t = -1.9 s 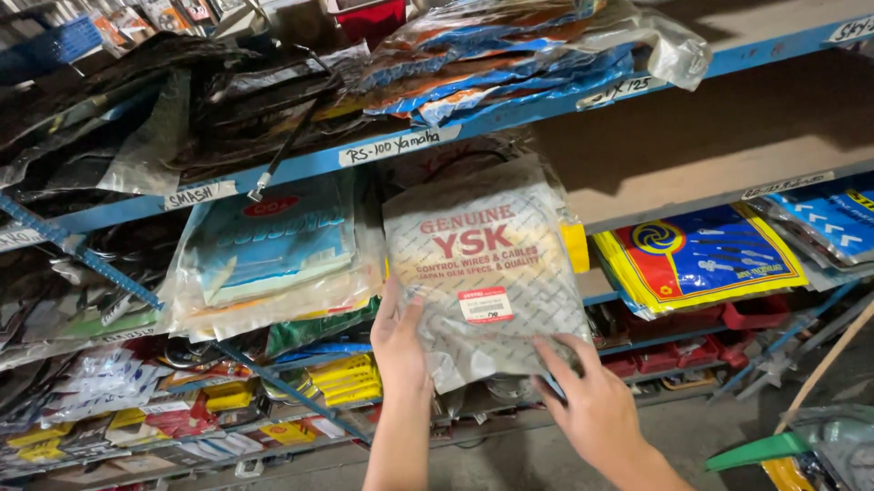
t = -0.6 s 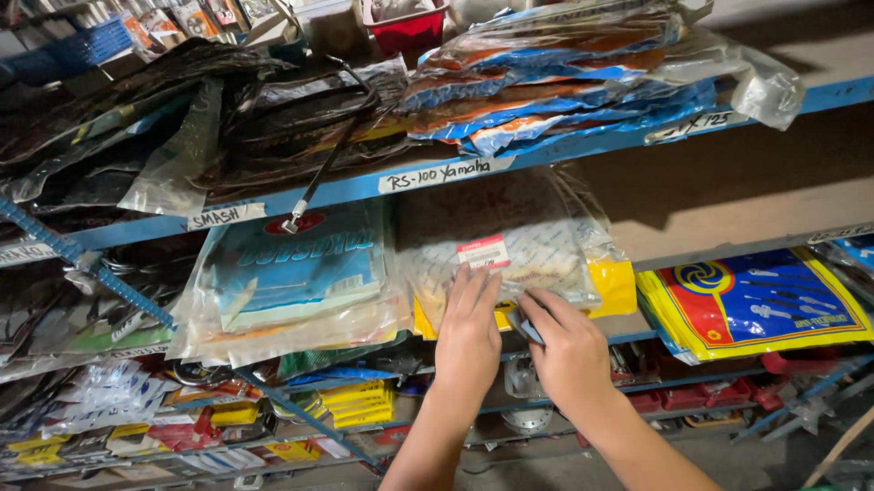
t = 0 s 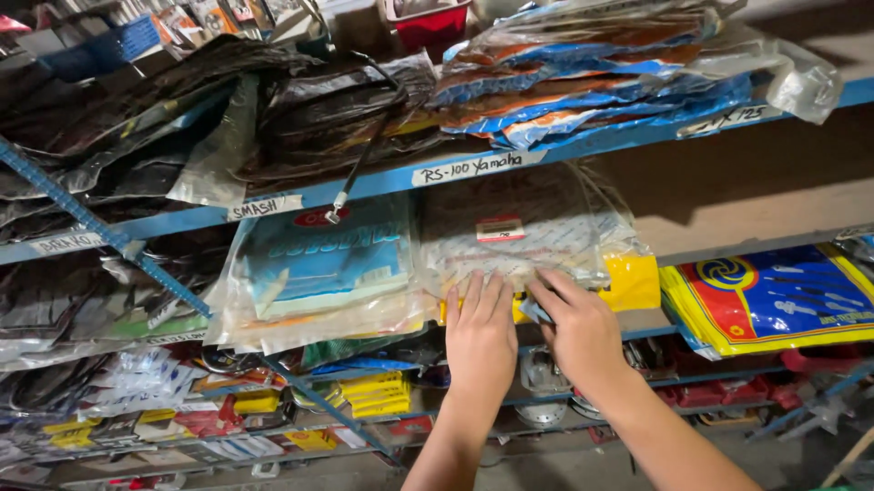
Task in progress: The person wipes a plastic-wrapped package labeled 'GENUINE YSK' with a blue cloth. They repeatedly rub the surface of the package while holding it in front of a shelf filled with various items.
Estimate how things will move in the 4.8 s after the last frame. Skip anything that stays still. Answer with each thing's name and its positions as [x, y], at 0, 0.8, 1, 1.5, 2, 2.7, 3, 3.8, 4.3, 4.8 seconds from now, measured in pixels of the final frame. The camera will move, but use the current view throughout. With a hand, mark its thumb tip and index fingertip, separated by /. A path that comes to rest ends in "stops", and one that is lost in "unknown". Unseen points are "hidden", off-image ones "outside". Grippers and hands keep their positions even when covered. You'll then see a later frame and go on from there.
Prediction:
grey GENUINE YSK cable package: [508, 229] [511, 256] stops
blue cloth: [535, 312] outside outside outside outside outside outside outside outside outside
left hand: [509, 305]/[510, 280] outside/[696, 489] outside outside outside outside outside outside outside outside
right hand: [539, 316]/[527, 283] outside/[765, 462] outside outside outside outside outside outside outside outside

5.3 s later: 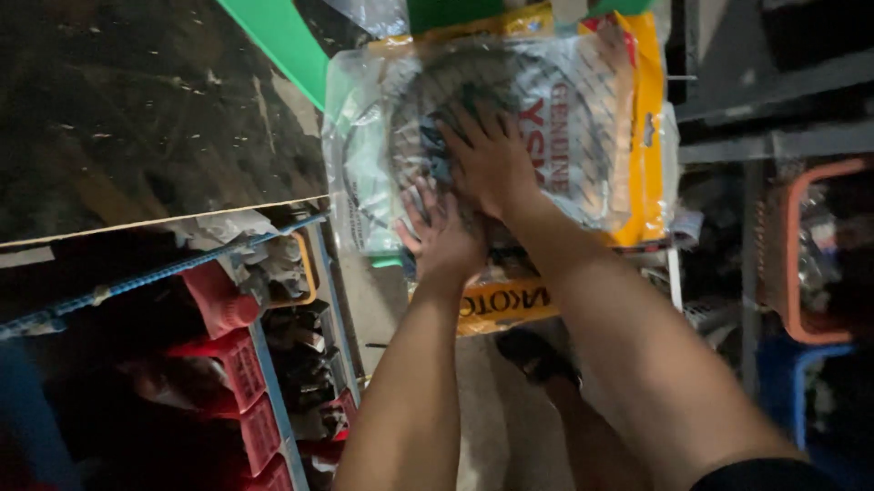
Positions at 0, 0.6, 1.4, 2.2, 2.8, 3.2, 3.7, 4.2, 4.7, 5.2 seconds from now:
grey GENUINE YSK cable package: [503, 143] [514, 157] [451, 429] hidden hidden hidden hidden hidden hidden hidden
blue cloth: [462, 134] [549, 197] [488, 431] hidden hidden hidden hidden hidden hidden hidden
left hand: [474, 219]/[449, 194] [503, 226]/[491, 229] [496, 470]/[507, 462] unknown
right hand: [455, 156]/[439, 124] [563, 224]/[557, 183] [507, 474]/[485, 420] unknown

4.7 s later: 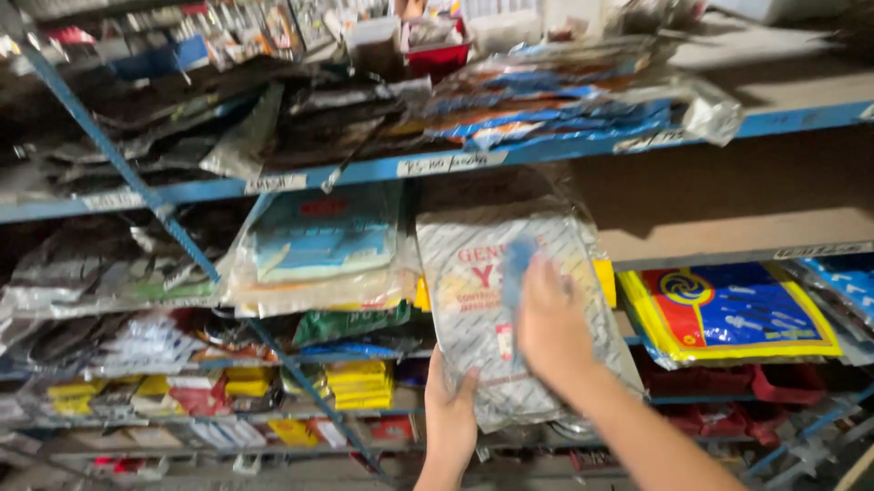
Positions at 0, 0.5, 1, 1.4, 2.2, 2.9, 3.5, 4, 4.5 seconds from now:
grey GENUINE YSK cable package: [516, 311] [516, 306] [514, 304] [514, 317] [537, 324] [529, 317] [520, 298] [535, 322] [519, 334]
blue cloth: [516, 280] [474, 284] [552, 223] [509, 225] [429, 263] [519, 234] [574, 252] [548, 266] [544, 315]
left hand: [474, 376]/[454, 342] [469, 366]/[450, 335] [472, 362]/[455, 330] [477, 381]/[474, 368] [468, 371]/[451, 343] [469, 352]/[462, 317] [467, 319]/[460, 295] [483, 367]/[455, 333] [453, 362]/[446, 340]
right hand: [513, 306]/[512, 275] [483, 326]/[475, 295] [537, 258]/[536, 231] [507, 267]/[500, 238] [442, 309]/[433, 285] [508, 274]/[511, 246] [556, 294]/[558, 264] [540, 320]/[540, 286] [537, 366]/[531, 330]

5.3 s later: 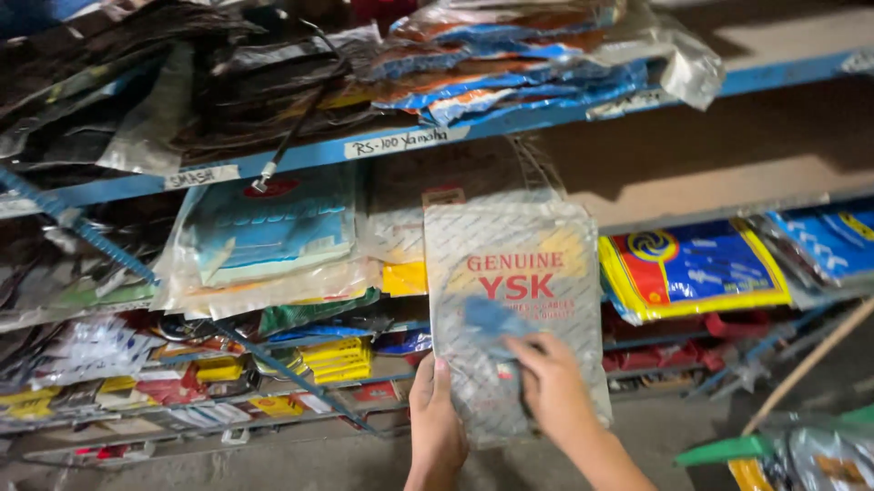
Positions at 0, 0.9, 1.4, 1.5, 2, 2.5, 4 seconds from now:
grey GENUINE YSK cable package: [516, 314] [506, 301] [498, 297] [496, 296] [480, 293] [478, 300] [490, 325]
blue cloth: [492, 325] [478, 316] [488, 306] [505, 287] [539, 304] [459, 365] [500, 244]
left hand: [439, 365]/[454, 350] [424, 347]/[444, 336] [422, 354]/[439, 340] [421, 352]/[439, 339] [409, 355]/[430, 343] [405, 360]/[427, 350] [441, 391]/[443, 366]
right hand: [523, 371]/[501, 341] [496, 361]/[481, 331] [520, 335]/[503, 306] [526, 329]/[510, 291] [552, 358]/[533, 322] [499, 413]/[468, 379] [499, 300]/[485, 262]

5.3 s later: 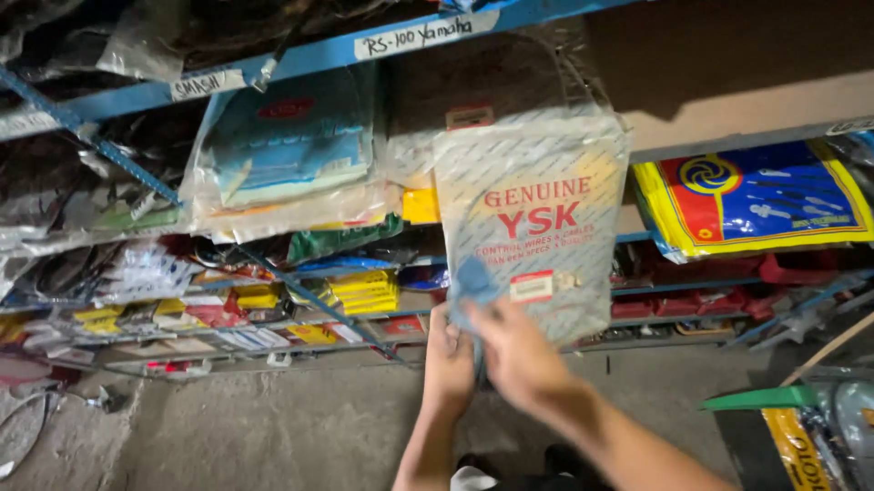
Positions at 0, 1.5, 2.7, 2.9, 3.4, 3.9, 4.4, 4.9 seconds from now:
grey GENUINE YSK cable package: [530, 235] [497, 210] [506, 224] [500, 224] [501, 225] [504, 222] [504, 230] [504, 229]
blue cloth: [475, 289] [583, 270] [473, 270] [519, 221] [507, 177] [499, 200] [511, 208] [503, 155]
left hand: [469, 328]/[465, 304] [443, 293]/[460, 268] [458, 314]/[452, 291] [460, 312]/[447, 281] [443, 282]/[424, 244] [434, 271]/[425, 229] [429, 270]/[422, 240] [432, 276]/[423, 243]
right hand: [485, 313]/[469, 313] [600, 329]/[584, 275] [506, 329]/[497, 294] [531, 270]/[536, 227] [524, 206]/[513, 192] [522, 250]/[514, 212] [524, 250]/[514, 209] [509, 199]/[499, 162]

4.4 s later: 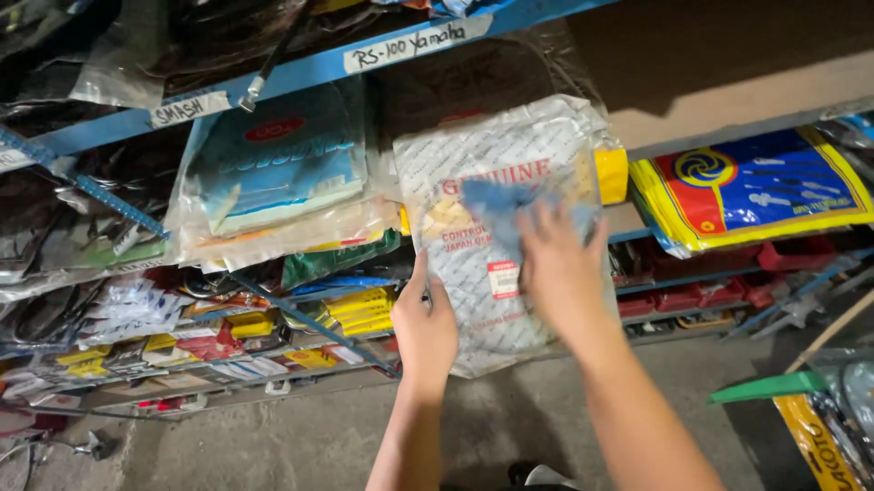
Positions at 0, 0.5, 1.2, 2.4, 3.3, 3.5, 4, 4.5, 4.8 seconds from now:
grey GENUINE YSK cable package: [508, 235] [508, 233] [510, 237] [513, 237] [520, 228] [531, 238] [521, 240] stops
blue cloth: [512, 211] [500, 158] [483, 151] [543, 131] [477, 154] [494, 143] [515, 143] [441, 198] [501, 142]
left hand: [433, 281]/[423, 251] [437, 287]/[425, 254] [441, 279]/[430, 247] [445, 273]/[438, 244] [453, 276]/[445, 251] [458, 288]/[451, 260] [456, 287]/[453, 254] [455, 289]/[449, 259] [449, 295]/[447, 263]
right hand: [529, 254]/[516, 212] [510, 203]/[497, 165] [495, 194]/[481, 160] [527, 174]/[518, 142] [503, 206]/[491, 167] [491, 183]/[496, 142] [519, 191]/[526, 149] [470, 247]/[464, 204] [503, 215]/[506, 171]

